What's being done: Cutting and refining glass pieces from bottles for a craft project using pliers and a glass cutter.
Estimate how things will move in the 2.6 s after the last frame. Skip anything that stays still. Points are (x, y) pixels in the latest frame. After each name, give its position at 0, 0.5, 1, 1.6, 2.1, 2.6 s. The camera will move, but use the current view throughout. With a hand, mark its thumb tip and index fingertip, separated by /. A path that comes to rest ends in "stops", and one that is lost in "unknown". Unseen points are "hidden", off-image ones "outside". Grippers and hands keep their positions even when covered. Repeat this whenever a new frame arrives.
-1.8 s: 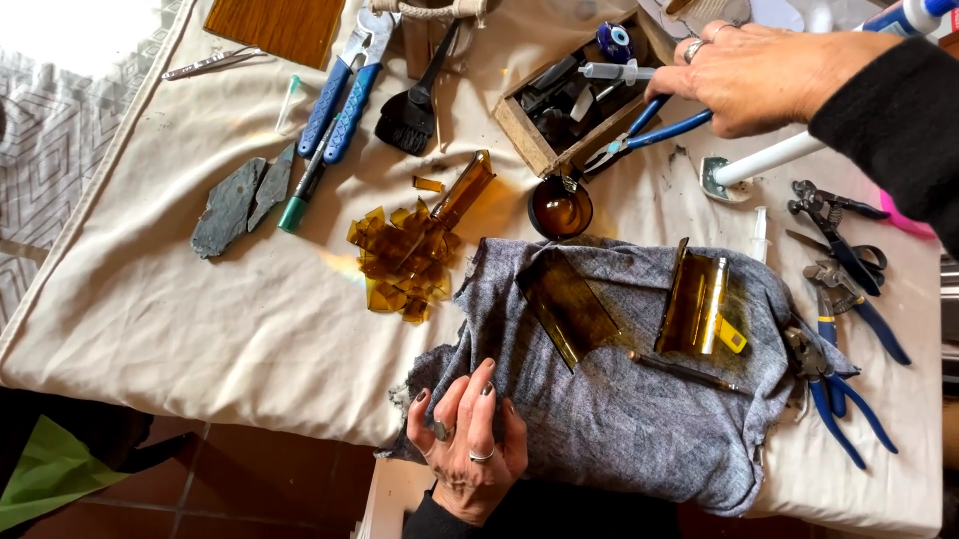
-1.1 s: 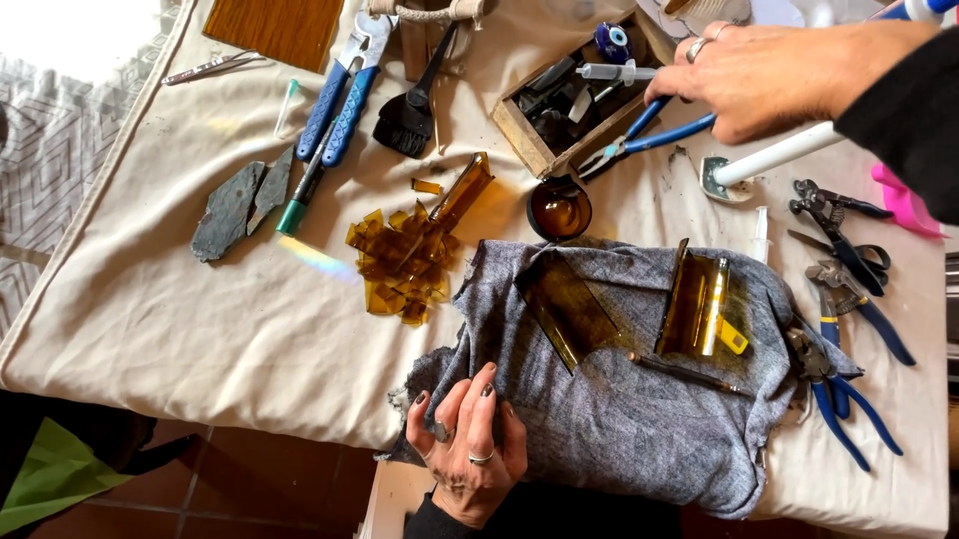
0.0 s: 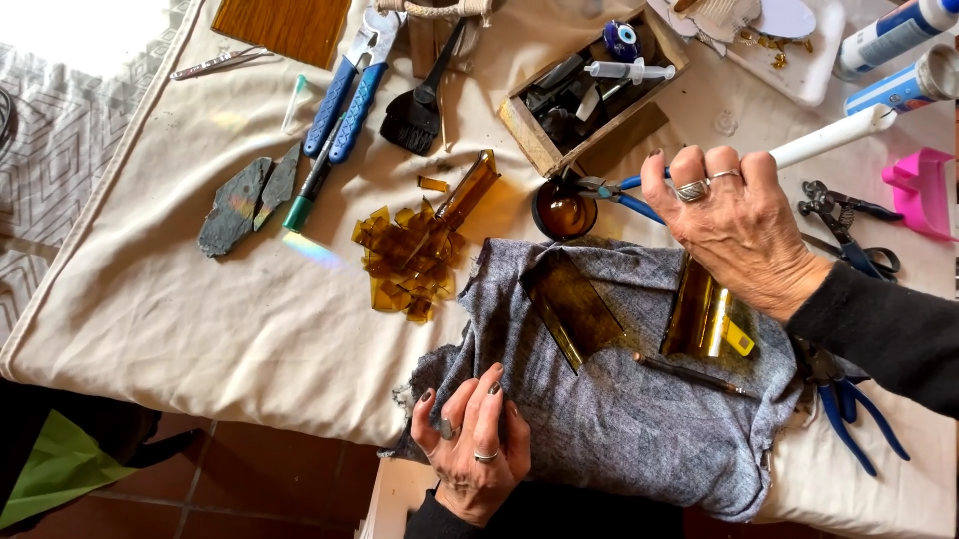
blue-handled cutting pliers: (625, 192) (635, 187) (572, 192) (577, 178) (604, 238) (603, 239)
right hand: (696, 181)/(669, 158) (680, 171)/(698, 153) (630, 162)/(638, 145) (620, 206)/(637, 164) (644, 275)/(685, 237) (648, 276)/(689, 230)

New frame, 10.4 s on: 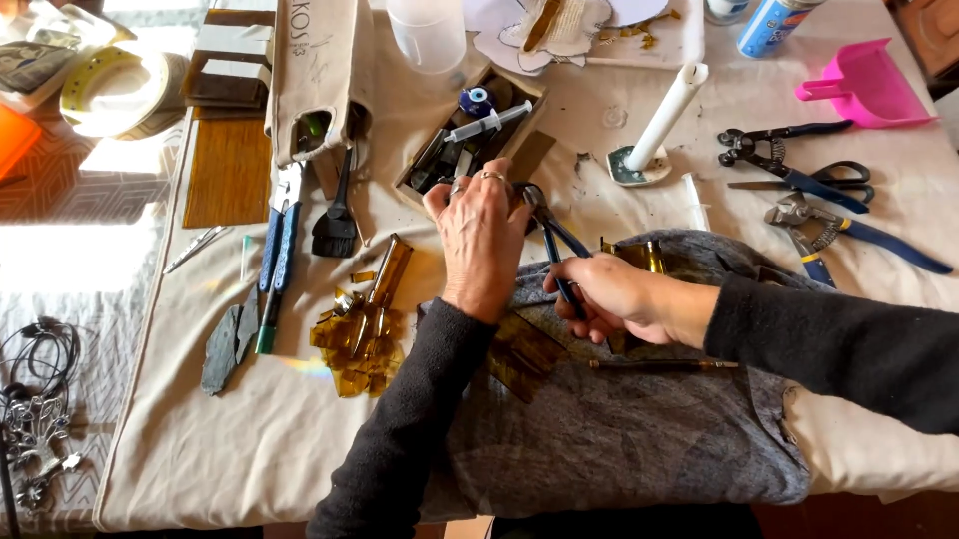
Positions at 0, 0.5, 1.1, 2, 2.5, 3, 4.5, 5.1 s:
blue-handled cutting pliers: (551, 237) (646, 192) (580, 184) (593, 192) (591, 204) (589, 207) (543, 256) (614, 204)
round amber glass bottle bottom: hidden (511, 205) (511, 205) (511, 205) (515, 212) (514, 215) (498, 227) (545, 184)
left hand: (531, 206)/(508, 164) (463, 215)/(461, 188) (458, 223)/(463, 239) (474, 218)/(468, 215) (512, 225)/(483, 231) (507, 225)/(490, 221) (357, 226)/(328, 201) (358, 224)/(331, 198)
right hand: (560, 272)/(555, 293) (709, 192)/(737, 192) (623, 199)/(663, 178) (644, 204)/(676, 195) (644, 214)/(668, 214) (641, 217)/(662, 218) (589, 228)/(586, 204) (635, 241)/(636, 233)

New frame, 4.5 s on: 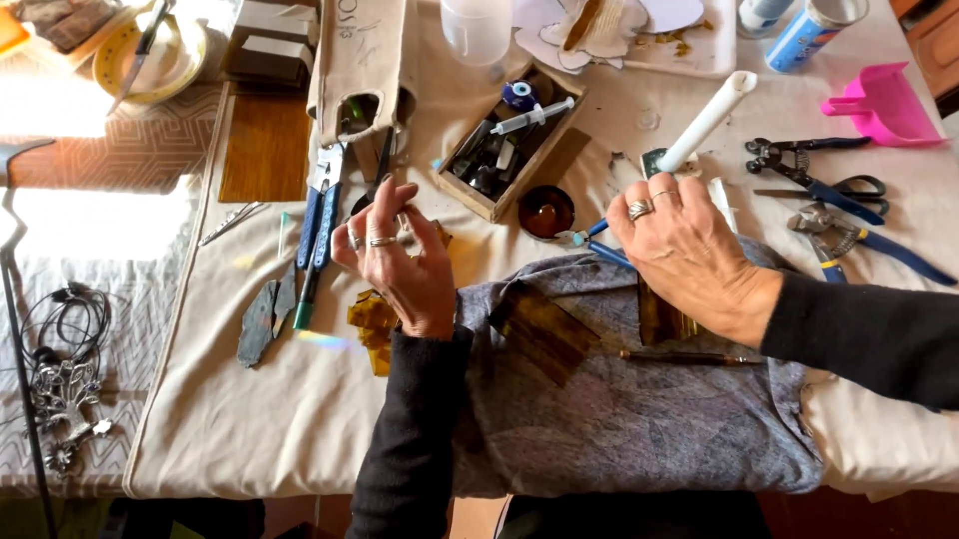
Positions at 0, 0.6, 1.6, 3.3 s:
blue-handled cutting pliers: (595, 241) (661, 194) (759, 112) (863, 253)
round amber glass bottle bottom: (545, 211) (589, 172) (702, 97) hidden
left hand: (410, 204)/(389, 176) (412, 201)/(393, 173) (428, 195)/(416, 176) (482, 331)/(439, 296)
right hand: (638, 216)/(636, 192) (677, 231)/(675, 224) (769, 130)/(753, 157) (836, 308)/(830, 312)

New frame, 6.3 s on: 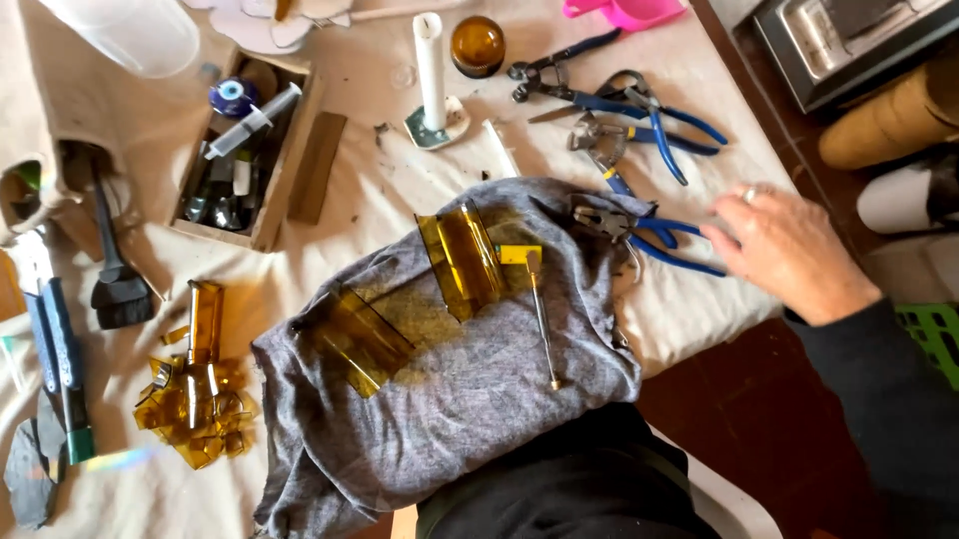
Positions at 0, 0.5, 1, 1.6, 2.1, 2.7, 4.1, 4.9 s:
blue-handled flat-jaw glass pliers: (647, 234) (641, 232) (553, 319) (401, 470) (418, 464) (441, 459) (393, 439) (343, 367)
curved amber glass piece: (355, 340) (355, 340) (355, 340) (355, 340) (355, 340) (326, 358) (356, 341) (278, 180)
right hand: (699, 245)/(711, 217) (686, 263)/(685, 238) unknown

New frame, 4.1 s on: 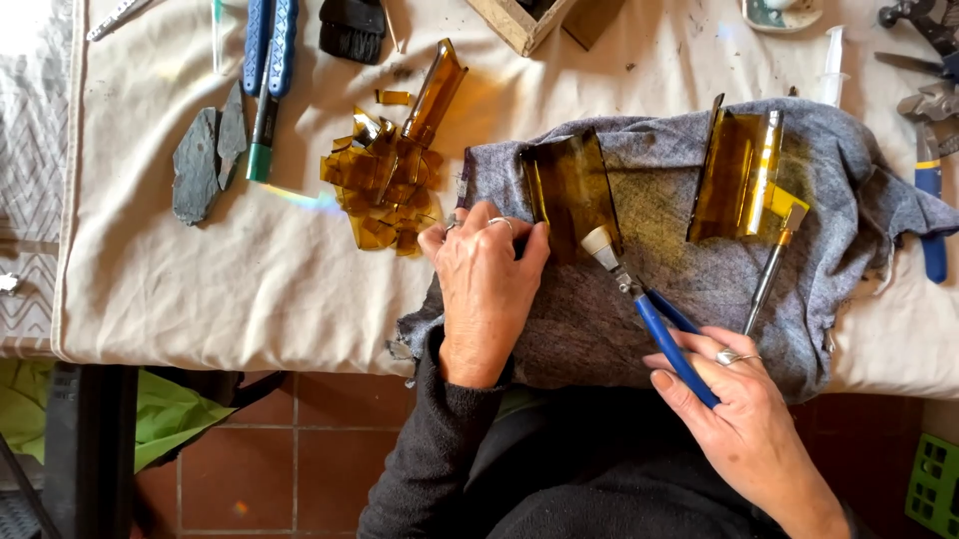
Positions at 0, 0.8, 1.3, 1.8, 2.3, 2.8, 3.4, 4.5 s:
blue-handled flat-jaw glass pliers: (647, 304) (788, 180) (782, 119) (742, 143) (736, 156) (763, 112) (807, 61) (601, 262)
curved amber glass piece: (569, 195) outside outside outside outside outside outside (577, 125)
left hand: (545, 228)/(529, 233) (581, 225)/(569, 221) outside outside outside outside outside (592, 163)/(578, 182)
right hand: (657, 381)/(653, 359) (751, 264)/(773, 242) (757, 229)/(800, 197) (714, 259)/(704, 204) (710, 275)/(693, 230) (733, 260)/(698, 266) (746, 227)/(712, 220) (583, 356)/(585, 334)

